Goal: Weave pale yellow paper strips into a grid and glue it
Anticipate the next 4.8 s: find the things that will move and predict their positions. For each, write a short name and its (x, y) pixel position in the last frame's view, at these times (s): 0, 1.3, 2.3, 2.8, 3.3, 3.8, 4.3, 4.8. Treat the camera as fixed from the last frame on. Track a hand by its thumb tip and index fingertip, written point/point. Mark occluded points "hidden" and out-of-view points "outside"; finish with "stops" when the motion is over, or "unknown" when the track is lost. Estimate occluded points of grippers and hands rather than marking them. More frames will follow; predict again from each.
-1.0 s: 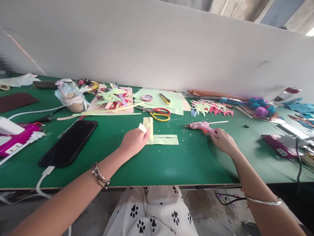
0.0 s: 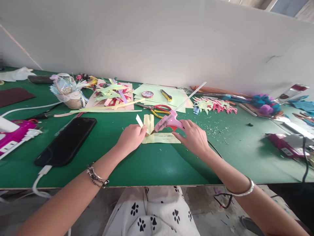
pink hot glue gun: (171, 121) (180, 123) (197, 125) (203, 125) stops
left hand: (145, 126)/(139, 141) (146, 127)/(140, 142) (146, 126)/(142, 141) (146, 126)/(142, 140) (147, 127)/(139, 142) (151, 133)/(145, 138) (148, 135)/(149, 137) (148, 135)/(149, 134)
right hand: (174, 132)/(179, 125) (187, 132)/(189, 130) (204, 135)/(206, 132) (210, 136)/(212, 133) (199, 120)/(206, 120) (145, 124)/(147, 127) (164, 124)/(164, 126) (174, 129)/(172, 131)

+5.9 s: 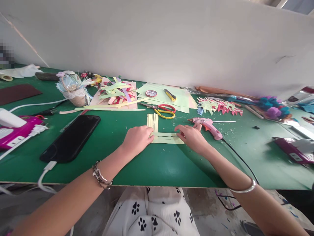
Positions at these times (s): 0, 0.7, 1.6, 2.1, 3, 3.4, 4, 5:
woven pale yellow paper strips: (157, 134) (156, 134) (156, 135) (156, 135) (155, 133) (153, 131) (155, 134) (149, 127)
left hand: (151, 136)/(149, 138) (148, 131)/(151, 132) (146, 130)/(151, 130) (147, 130)/(150, 131) (152, 142)/(150, 127) (151, 141)/(150, 127) (153, 139)/(148, 121) (146, 128)/(135, 94)
right hand: (181, 132)/(176, 132) (179, 129)/(170, 129) (182, 135)/(171, 137) (191, 137)/(181, 137) (162, 142)/(158, 127) (156, 141)/(153, 126) (160, 132)/(155, 123) (166, 130)/(165, 119)

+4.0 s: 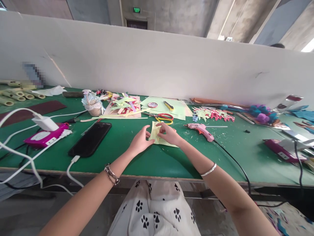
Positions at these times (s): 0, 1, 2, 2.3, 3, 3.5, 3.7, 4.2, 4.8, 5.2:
woven pale yellow paper strips: (156, 136) (151, 127) (129, 95) (132, 102) (153, 149) stops
left hand: (154, 140)/(151, 126) (148, 126)/(142, 104) (118, 100)/(94, 40) (121, 103)/(100, 38) (151, 141)/(155, 127) (151, 147)/(153, 141) (151, 148)/(152, 143) (148, 148)/(153, 147) (147, 148)/(150, 148) (146, 150)/(151, 149)
right hand: (160, 134)/(157, 128) (164, 129)/(163, 122) (172, 148)/(170, 155) (190, 153)/(186, 157) (178, 140)/(175, 140) (167, 141)/(166, 142) (168, 139)/(167, 142) (167, 143)/(167, 143) (168, 141)/(167, 141) (170, 139)/(167, 140)

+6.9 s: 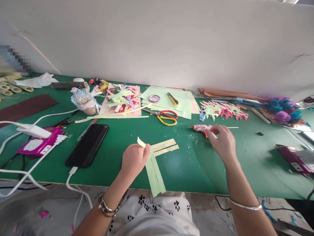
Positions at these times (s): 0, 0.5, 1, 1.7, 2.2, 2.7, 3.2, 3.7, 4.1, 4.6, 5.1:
pink hot glue gun: (207, 130) (211, 128) (174, 140) (173, 139) (180, 139) (190, 137) (196, 136) (199, 136) (212, 132) (208, 135) (208, 135)
woven pale yellow paper strips: (153, 159) (152, 158) (152, 158) (152, 159) (152, 158) (152, 158) (152, 157) (152, 157) (152, 157) (152, 168) (152, 163)
left hand: (149, 145)/(144, 158) (144, 146)/(147, 151) (141, 146)/(146, 150) (141, 147)/(147, 148) (141, 147)/(146, 149) (141, 146)/(146, 147) (141, 147)/(146, 147) (141, 147)/(146, 147) (141, 146)/(146, 147) (145, 152)/(147, 152) (149, 154)/(150, 148)
right hand: (206, 129)/(208, 132) (214, 137)/(217, 135) (174, 152)/(180, 142) (177, 150)/(180, 143) (184, 149)/(187, 143) (194, 148)/(196, 141) (200, 147)/(202, 141) (203, 146)/(205, 141) (210, 142)/(216, 139) (140, 160)/(141, 139) (150, 147)/(154, 131)

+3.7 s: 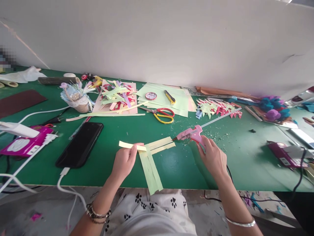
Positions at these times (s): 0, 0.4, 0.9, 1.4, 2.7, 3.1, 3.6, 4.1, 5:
pink hot glue gun: (195, 134) (208, 130) (205, 132) stops
woven pale yellow paper strips: (149, 155) (149, 156) (149, 167) (149, 161) (149, 156) stops
left hand: (137, 145)/(143, 146) (137, 145)/(143, 146) (141, 150)/(144, 151) (145, 153)/(146, 147) stops
right hand: (199, 144)/(201, 138) (206, 140)/(212, 137) (136, 159)/(137, 138) (147, 145)/(151, 129) (154, 160)/(152, 149) (159, 156)/(158, 146) (166, 151)/(164, 144) (168, 148)/(168, 143) (178, 142)/(177, 144)

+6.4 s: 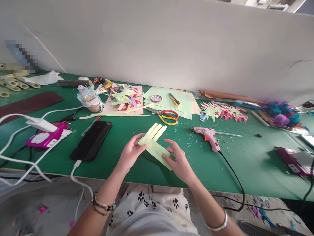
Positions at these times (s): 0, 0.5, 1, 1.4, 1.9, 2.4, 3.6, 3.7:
woven pale yellow paper strips: (153, 143) (152, 143) (151, 140) (152, 141) (154, 146) (155, 148) (152, 155) (153, 155)
left hand: (148, 143)/(145, 135) (147, 142)/(144, 136) (144, 140)/(141, 133) (144, 141)/(142, 136) (149, 149)/(149, 152) (149, 147)/(148, 152) (154, 159)/(153, 157) (154, 158)/(153, 157)
right hand: (165, 154)/(164, 142) (163, 155)/(163, 144) (163, 156)/(163, 146) (166, 156)/(166, 149) (172, 157)/(169, 149) (175, 158)/(172, 150) (168, 156)/(169, 160) (168, 155)/(170, 160)

